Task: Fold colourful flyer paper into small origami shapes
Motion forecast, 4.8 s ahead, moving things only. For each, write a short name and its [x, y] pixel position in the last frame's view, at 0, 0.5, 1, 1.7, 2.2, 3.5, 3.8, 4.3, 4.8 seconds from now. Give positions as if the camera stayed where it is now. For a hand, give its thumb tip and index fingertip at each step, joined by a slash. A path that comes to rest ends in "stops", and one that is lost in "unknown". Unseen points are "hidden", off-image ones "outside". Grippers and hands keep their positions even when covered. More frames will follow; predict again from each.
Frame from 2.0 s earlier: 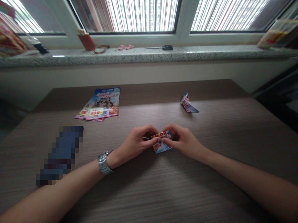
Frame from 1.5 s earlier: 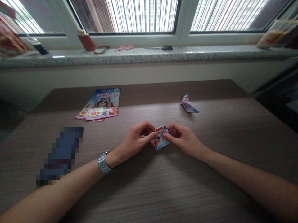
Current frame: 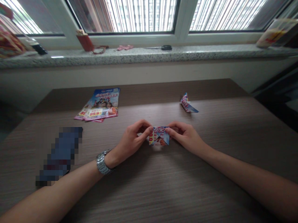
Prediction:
small folded colourful flyer paper: [159, 136] [160, 136] [159, 135] [159, 135] [158, 137] [161, 140] [160, 139] [155, 138] [154, 138]
right hand: [165, 130]/[164, 132] [167, 128]/[166, 131] [166, 128]/[166, 130] [167, 128]/[167, 131] [167, 129]/[166, 132] [163, 135]/[162, 137] [164, 133]/[161, 128] [161, 143]/[153, 130] [160, 146]/[153, 130]

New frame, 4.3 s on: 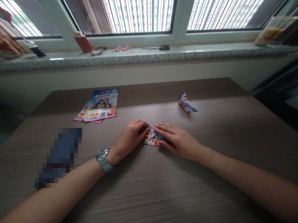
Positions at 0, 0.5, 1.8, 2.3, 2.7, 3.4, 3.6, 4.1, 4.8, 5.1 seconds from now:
small folded colourful flyer paper: [154, 138] [153, 138] [156, 131] [155, 130] [156, 130] [157, 130] stops
left hand: [149, 129]/[150, 130] [149, 129]/[151, 128] [154, 142]/[158, 130] [150, 141]/[153, 135] [152, 141]/[155, 133] [152, 141]/[158, 132] stops

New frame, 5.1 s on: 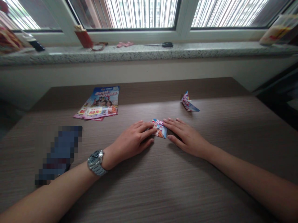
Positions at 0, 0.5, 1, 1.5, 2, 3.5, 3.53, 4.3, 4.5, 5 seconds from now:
small folded colourful flyer paper: [159, 128] [159, 129] [162, 130] [161, 129] [159, 129] [159, 133] [159, 133] [159, 133] [159, 134] [158, 137]
left hand: [153, 140]/[159, 131] [150, 136]/[157, 132] [150, 136]/[157, 132] [148, 133]/[154, 130] [148, 130]/[151, 127] [152, 133]/[155, 125] [152, 133]/[155, 125] [153, 133]/[155, 126] [154, 132]/[156, 127] [153, 130]/[152, 131]
right hand: [169, 137]/[161, 124] [169, 136]/[162, 125] [170, 134]/[164, 128] [171, 131]/[169, 131] [171, 131]/[167, 124] [164, 135]/[161, 125] [164, 135]/[161, 125] [165, 135]/[161, 126] [164, 136]/[160, 126] [164, 136]/[159, 126]

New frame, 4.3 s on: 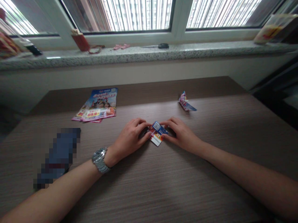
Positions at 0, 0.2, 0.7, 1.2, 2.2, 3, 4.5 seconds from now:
small folded colourful flyer paper: [157, 133] [157, 134] [156, 137] [155, 141] [157, 137] [157, 137] [157, 141]
left hand: [151, 133]/[153, 126] [152, 132]/[154, 127] [151, 130]/[150, 131] [154, 133]/[153, 132] [151, 135]/[150, 134] [152, 138]/[152, 133] [153, 144]/[153, 138]
right hand: [163, 135]/[159, 126] [162, 136]/[158, 126] [162, 136]/[157, 126] [161, 136]/[160, 134] [163, 134]/[162, 132] [163, 136]/[160, 133] [163, 144]/[155, 141]

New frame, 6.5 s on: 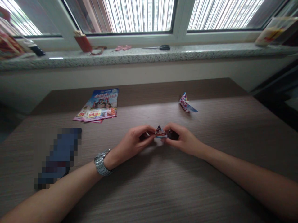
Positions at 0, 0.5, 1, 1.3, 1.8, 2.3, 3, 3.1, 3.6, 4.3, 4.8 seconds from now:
small folded colourful flyer paper: [160, 134] [158, 137] [159, 137] [157, 136] [156, 136] [157, 135] [157, 135] [157, 136] [157, 139] stops
left hand: [155, 137]/[157, 136] [153, 135]/[159, 133] [157, 140]/[158, 132] [155, 136]/[157, 131] [154, 134]/[157, 130] [152, 133]/[157, 130] [153, 134]/[157, 131] [153, 134]/[157, 132] [155, 137]/[158, 136] stops
right hand: [163, 140]/[162, 136] [163, 137]/[161, 131] [163, 134]/[164, 131] [163, 136]/[162, 131] [163, 133]/[160, 130] [164, 133]/[161, 131] [164, 132]/[160, 131] [163, 134]/[159, 131] [162, 136]/[161, 137] [164, 132]/[163, 137] [167, 128]/[164, 138]

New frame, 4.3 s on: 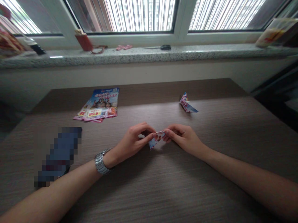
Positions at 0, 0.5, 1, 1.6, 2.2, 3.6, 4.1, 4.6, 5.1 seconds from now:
small folded colourful flyer paper: [156, 138] [156, 139] [157, 141] [156, 142] [156, 142] [160, 137] [161, 134] stops
right hand: [165, 132]/[164, 136] [167, 128]/[164, 137] [162, 137]/[166, 144] [165, 131]/[165, 144] [164, 132]/[166, 146] [161, 136]/[165, 142] [163, 134]/[166, 138] [162, 134]/[163, 139] [163, 132]/[167, 141]

